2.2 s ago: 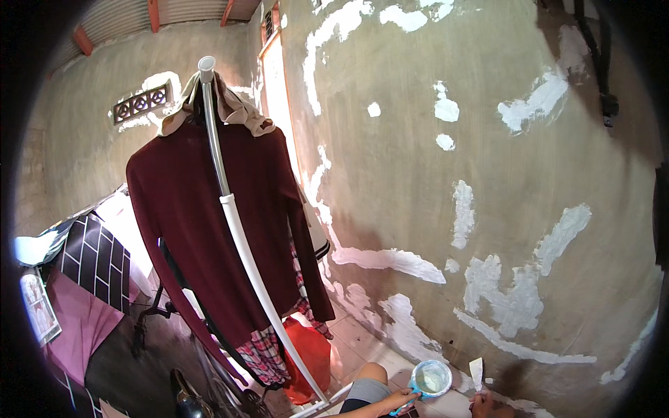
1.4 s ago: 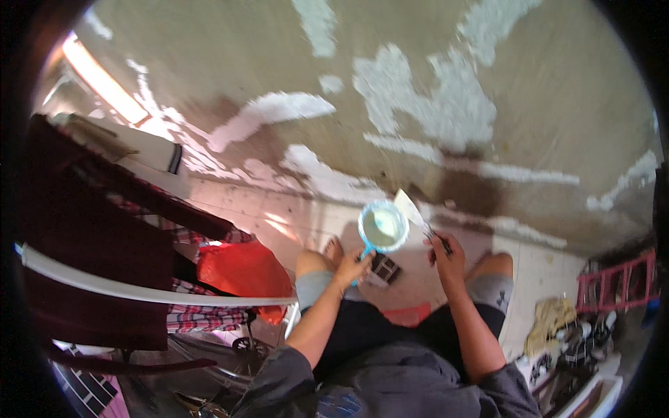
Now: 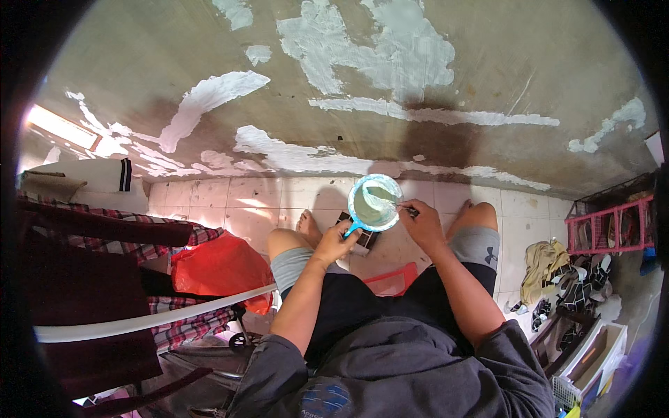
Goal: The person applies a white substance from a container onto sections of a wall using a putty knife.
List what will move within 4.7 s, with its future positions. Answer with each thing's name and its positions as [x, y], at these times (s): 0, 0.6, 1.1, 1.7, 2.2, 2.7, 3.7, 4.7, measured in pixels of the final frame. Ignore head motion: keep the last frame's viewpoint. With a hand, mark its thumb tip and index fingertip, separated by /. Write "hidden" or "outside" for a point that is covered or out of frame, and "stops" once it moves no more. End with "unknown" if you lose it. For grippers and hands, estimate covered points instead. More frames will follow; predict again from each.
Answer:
blue plastic scoop of putty: [374, 204] [364, 192] [362, 189] [365, 189] stops
putty knife with black handle: [394, 203] [394, 203] [406, 193] [453, 90] [423, 41] [420, 47] [408, 48] [414, 56]
left hand: [359, 231]/[354, 237] [354, 220]/[352, 227] [354, 218]/[352, 225] stops
right hand: [400, 210]/[402, 208] [423, 204]/[419, 209] [427, 205]/[422, 209] [466, 124]/[451, 115] [422, 76]/[425, 68] [414, 76]/[421, 70] [406, 70]/[407, 75] [407, 79]/[405, 85]

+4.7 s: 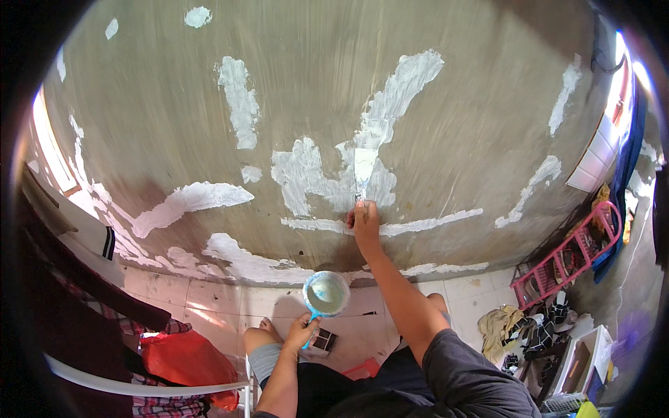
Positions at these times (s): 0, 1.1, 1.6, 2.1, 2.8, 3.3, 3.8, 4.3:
putty knife with black handle: [363, 183] [375, 176] [381, 170] [375, 177] [376, 197] [372, 190] [368, 160] [364, 151]
right hand: [358, 202]/[356, 207] [373, 196]/[369, 202] [377, 189]/[373, 196] [373, 197]/[369, 207] [375, 213]/[372, 223] [371, 207]/[369, 219] [368, 179]/[367, 187] [364, 173]/[364, 182]

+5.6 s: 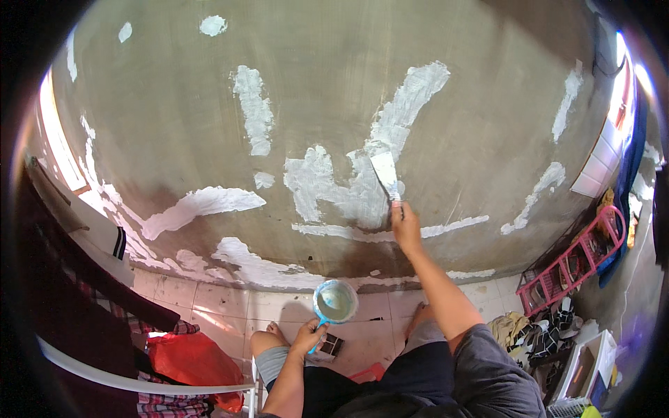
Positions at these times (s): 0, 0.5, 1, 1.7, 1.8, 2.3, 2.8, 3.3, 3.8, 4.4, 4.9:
putty knife with black handle: [391, 186] [421, 155] [424, 159] [422, 168] [424, 165] [432, 170] [420, 152] [419, 176] [401, 176] [403, 163] [405, 167]
right hand: [395, 203]/[397, 208] [436, 168]/[448, 173] [440, 173]/[451, 178] [436, 181]/[445, 186] [439, 178]/[448, 183] [441, 187]/[448, 195] [424, 171]/[419, 181] [418, 194]/[412, 204] [399, 194]/[392, 209] [399, 184]/[389, 200] [401, 186]/[391, 201]

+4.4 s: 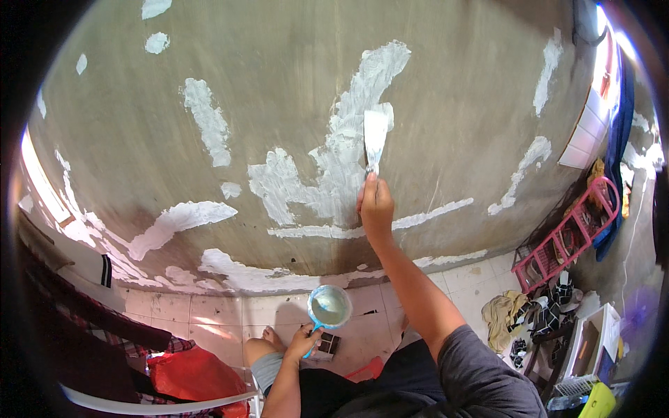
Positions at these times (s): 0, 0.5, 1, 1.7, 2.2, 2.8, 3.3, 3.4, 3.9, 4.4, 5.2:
putty knife with black handle: [374, 154] [378, 157] [380, 166] [398, 132] [387, 156] [396, 136] [395, 135] [401, 122] [385, 168] [388, 143] [367, 196]
right hand: [372, 176]/[363, 194] [375, 178]/[366, 195] [378, 185]/[371, 202] [394, 153]/[384, 171] [386, 176]/[376, 193] [393, 154]/[383, 173] [394, 154]/[385, 176] [398, 142]/[388, 163] [384, 188]/[378, 206] [387, 161]/[380, 181] [364, 213]/[361, 226]

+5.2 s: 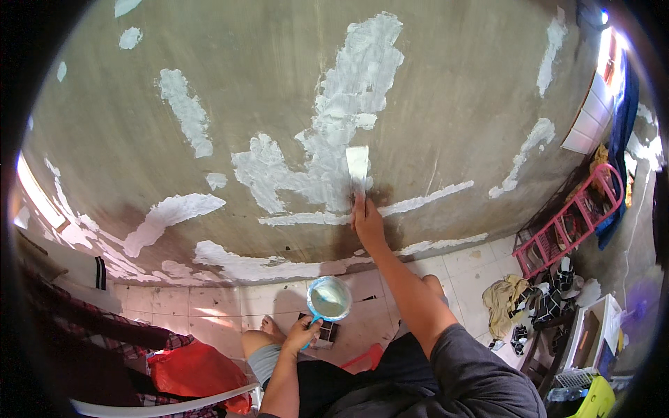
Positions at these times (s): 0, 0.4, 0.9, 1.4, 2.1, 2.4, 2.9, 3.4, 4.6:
blue plastic scoop of putty: [329, 299] [330, 299] [330, 299] [330, 296] [332, 298] [329, 300] [329, 301] [331, 301] [263, 284]
putty knife with black handle: [360, 180] [379, 158] [365, 167] [370, 164] [365, 168] [363, 158] [369, 158] [371, 154] [367, 163]
left hand: [321, 320]/[319, 326] [323, 320]/[320, 325] [323, 319]/[320, 325] [323, 318]/[321, 322] [324, 319]/[322, 323] [322, 321]/[319, 326] [323, 322]/[320, 326] [323, 321]/[320, 328] [270, 311]/[274, 318]
right hand: [357, 198]/[354, 211] [379, 190]/[391, 169] [361, 197]/[369, 174] [367, 197]/[373, 175] [358, 197]/[368, 176] [356, 189]/[365, 168] [362, 190]/[371, 169] [363, 189]/[374, 166] [365, 196]/[370, 175]

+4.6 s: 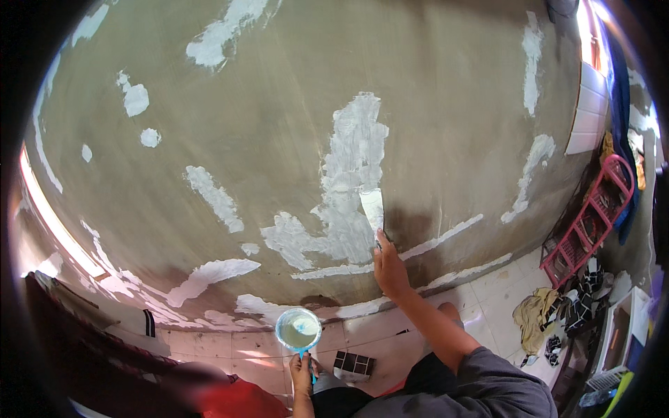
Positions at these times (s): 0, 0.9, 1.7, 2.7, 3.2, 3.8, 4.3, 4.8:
putty knife with black handle: [375, 222] [371, 162] [350, 206] [372, 235] [368, 155] [352, 177] [349, 227] [358, 220]
right hand: [377, 251]/[380, 231] [367, 195]/[376, 171] [348, 240]/[353, 217] [372, 263]/[377, 243] [366, 187]/[371, 164] [350, 211]/[357, 189] [350, 262]/[353, 242] [361, 253]/[363, 233]

